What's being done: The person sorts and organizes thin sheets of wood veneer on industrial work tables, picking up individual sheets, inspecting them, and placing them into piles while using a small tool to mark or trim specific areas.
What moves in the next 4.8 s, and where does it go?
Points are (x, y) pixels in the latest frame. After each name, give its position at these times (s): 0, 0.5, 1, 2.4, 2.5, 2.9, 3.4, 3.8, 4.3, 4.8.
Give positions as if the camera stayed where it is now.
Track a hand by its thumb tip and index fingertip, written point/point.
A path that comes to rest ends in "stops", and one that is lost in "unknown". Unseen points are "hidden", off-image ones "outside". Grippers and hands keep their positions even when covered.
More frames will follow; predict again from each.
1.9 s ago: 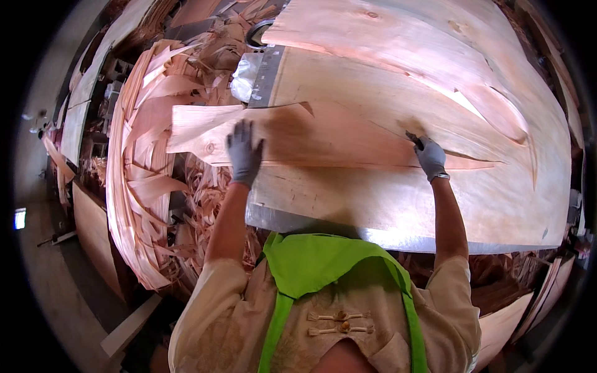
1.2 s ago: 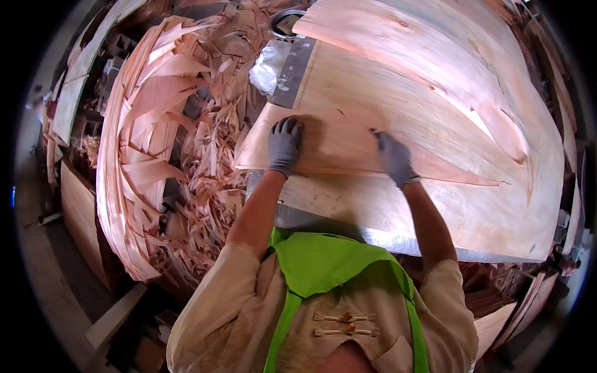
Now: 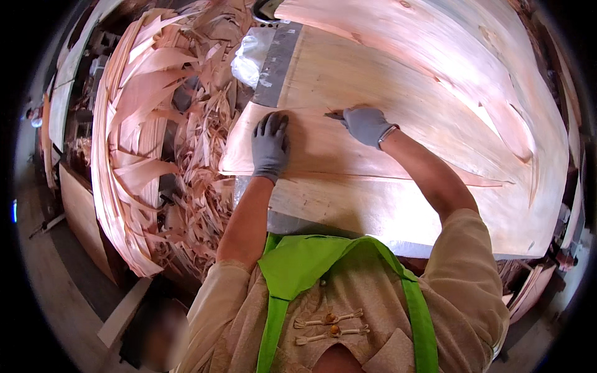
small dark trimming knife: (335, 116) (411, 171) (326, 138) (354, 168) (371, 170) (440, 165) (423, 173) (319, 128) (501, 229) (361, 126)
pink veneer sheet with knot: (306, 145) (318, 143) (313, 139) (322, 149) (323, 149) (323, 149) (317, 144) (315, 145) (319, 144) (301, 139)
left hand: (285, 138)/(286, 117) (285, 135)/(286, 115) (295, 133)/(289, 112) (299, 150)/(308, 130) (298, 150)/(307, 131) (298, 150)/(309, 130) (298, 147)/(308, 131) (302, 143)/(311, 129) (299, 148)/(310, 131) (275, 154)/(263, 135)
right hand: (347, 120)/(347, 116) (415, 182)/(415, 173) (327, 151)/(332, 143) (369, 177)/(354, 164) (386, 174)/(368, 166) (451, 169)/(444, 165) (421, 172)/(423, 166) (320, 133)/(327, 130) (492, 233)/(504, 230) (358, 140)/(364, 137)

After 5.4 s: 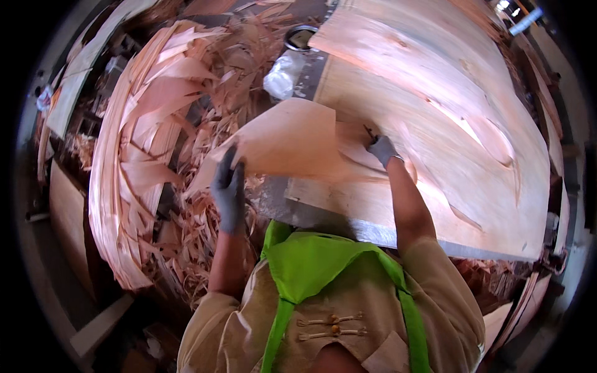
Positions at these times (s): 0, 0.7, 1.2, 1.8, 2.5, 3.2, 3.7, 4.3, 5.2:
small dark trimming knife: (371, 135) (423, 188) (515, 193) (565, 184) (556, 58) (533, 26) (526, 148) (496, 148) (335, 154)
pink veneer sheet with knot: (285, 142) (344, 92) (415, 80) (479, 158) stops
white perforated tape strip: hidden hidden hidden (518, 12) (518, 12) (520, 19) (529, 134) (480, 132) (324, 135)
left hand: (241, 163)/(233, 146) (337, 95)/(340, 58) (502, 150)/(511, 133) (425, 167)/(427, 156) (384, 135)/(387, 126) (414, 83)/(414, 73) (564, 116)/(551, 115) (512, 83)/(498, 86) (318, 111)/(331, 109)
right hand: (365, 146)/(373, 144) (419, 194)/(422, 191) (512, 192)/(511, 194) (561, 176)/(562, 175) (547, 56)/(546, 55) (517, 17)/(514, 19) (507, 137)/(502, 141) (469, 139)/(460, 136) (319, 155)/(318, 159)

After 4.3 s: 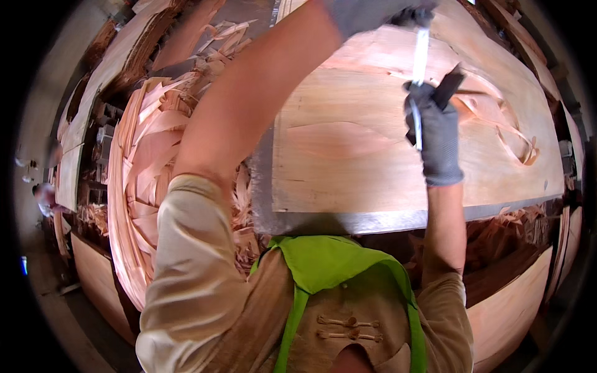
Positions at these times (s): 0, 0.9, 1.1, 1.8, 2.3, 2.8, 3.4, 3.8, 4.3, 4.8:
small dark trimming knife: (448, 88) (312, 157) (310, 156) (298, 158) (358, 125) (408, 146) (400, 162) (355, 146) (379, 162) (429, 244)
white perforated tape strip: (419, 79) (295, 143) (294, 149) (286, 151) (345, 138) hidden hidden hidden hidden hidden
left hand: (429, 8)/(418, 20) (284, 123)/(296, 117) (279, 140)/(295, 139) (279, 143)/(295, 145) (329, 131)/(342, 126) (357, 137)/(370, 132) (381, 148)/(393, 143) (328, 159)/(341, 151) (335, 165)/(345, 155) (341, 152)/(349, 139)
right hand: (411, 92)/(403, 94) (297, 163)/(298, 168) (297, 162)/(297, 167) (288, 163)/(285, 166) (345, 132)/(351, 127) (392, 150)/(390, 154) (382, 160)/(380, 163) (350, 149)/(356, 140) (375, 172)/(378, 173) (430, 264)/(428, 260)

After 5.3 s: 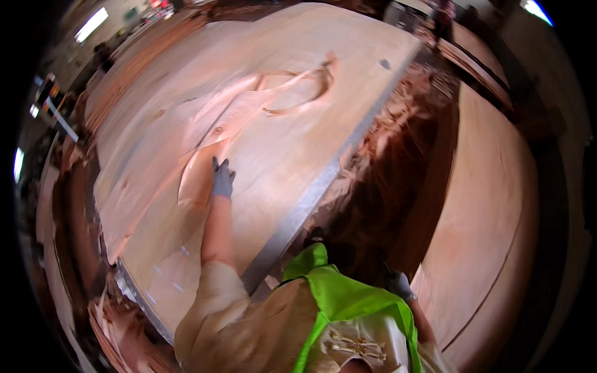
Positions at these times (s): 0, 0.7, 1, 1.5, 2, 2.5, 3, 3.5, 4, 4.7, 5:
small dark trimming knife: (388, 271) (409, 158) (355, 97) (378, 40) (422, 27) (432, 77) (406, 63) (407, 65) (398, 64) (376, 75) (370, 78)
pink veneer sheet with knot: (210, 154) (231, 116) (278, 43) (339, 42) (393, 52) (385, 78) (399, 65) (387, 71) (379, 72) (374, 74) (372, 75)
left hand: (236, 165)/(228, 156) (223, 104)/(226, 99) (259, 56)/(262, 50) (363, 64)/(354, 61) (382, 82)/(374, 77) (358, 97)/(344, 80) (379, 83)/(378, 79) (349, 84)/(347, 82) (391, 84)/(380, 76) (382, 80)/(376, 77) (382, 81)/(375, 76)
right hand: (391, 281)/(389, 281) (405, 162)/(403, 166) (355, 96)/(348, 109) (372, 39)/(367, 44) (413, 31)/(415, 32) (428, 73)/(428, 74) (408, 68)/(406, 58) (410, 69)/(408, 69) (401, 66)/(399, 65) (382, 73)/(380, 74) (374, 74)/(372, 74)

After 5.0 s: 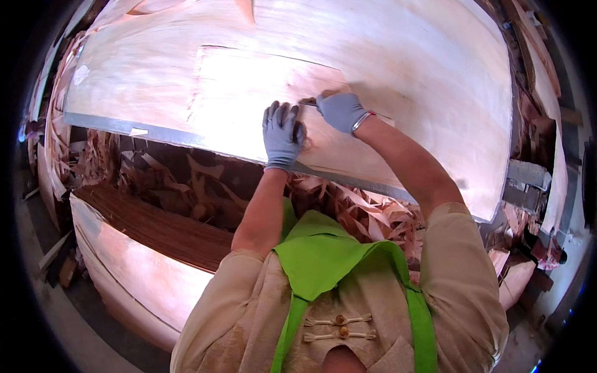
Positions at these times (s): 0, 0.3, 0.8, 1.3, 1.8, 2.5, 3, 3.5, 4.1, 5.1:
small dark trimming knife: (310, 102) (369, 127) (397, 179) (307, 108) (319, 132) (394, 162) (403, 165) (357, 210) (395, 176) (362, 139)
pink veneer sheet with knot: (275, 98) (289, 101) (292, 101) (283, 97) (292, 100) (298, 105) (300, 105) (302, 105) (296, 107) (281, 97)
left hand: (301, 123)/(295, 106) (300, 123)/(301, 107) (303, 122)/(302, 107) (304, 121)/(296, 99) (309, 127)/(309, 105) (312, 142)/(325, 121) (313, 140)/(326, 120) (315, 140)/(326, 121) (313, 139)/(323, 122) (255, 77)/(258, 64)
right hand: (325, 105)/(328, 104) (376, 136)/(380, 134) (398, 188)/(401, 187) (310, 122)/(317, 118) (326, 152)/(329, 139) (407, 165)/(404, 160) (401, 175)/(405, 168) (362, 214)/(364, 208) (389, 180)/(393, 175) (359, 152)/(366, 149)

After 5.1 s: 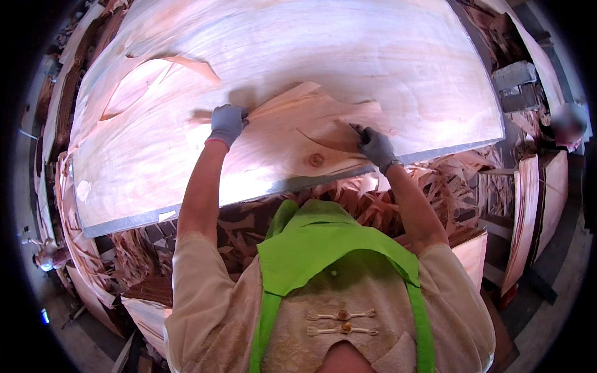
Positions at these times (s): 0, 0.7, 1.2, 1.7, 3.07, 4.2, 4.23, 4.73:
small dark trimming knife: (358, 131) (357, 135) (340, 150) (300, 182) (308, 196) (366, 247) (366, 250) (408, 259)
pink veneer sheet with knot: (275, 131) (243, 122) (202, 91) (216, 103) (220, 106) (225, 117) (227, 114) (198, 71)
narrow veneer offcut strip: hidden hidden hidden hidden hidden (332, 219) (334, 220) (371, 230)
left hand: (246, 125)/(243, 113) (125, 154)/(127, 141) (127, 100)/(129, 91) (182, 84)/(185, 78) (247, 134)/(245, 112) (200, 78)/(202, 75) (195, 77)/(197, 74) (141, 55)/(140, 43)
right hand: (362, 143)/(365, 137) (361, 144)/(361, 137) (334, 154)/(339, 148) (297, 191)/(301, 184) (301, 195)/(309, 192) (359, 247)/(354, 245) (360, 249)/(355, 247) (406, 258)/(402, 254)

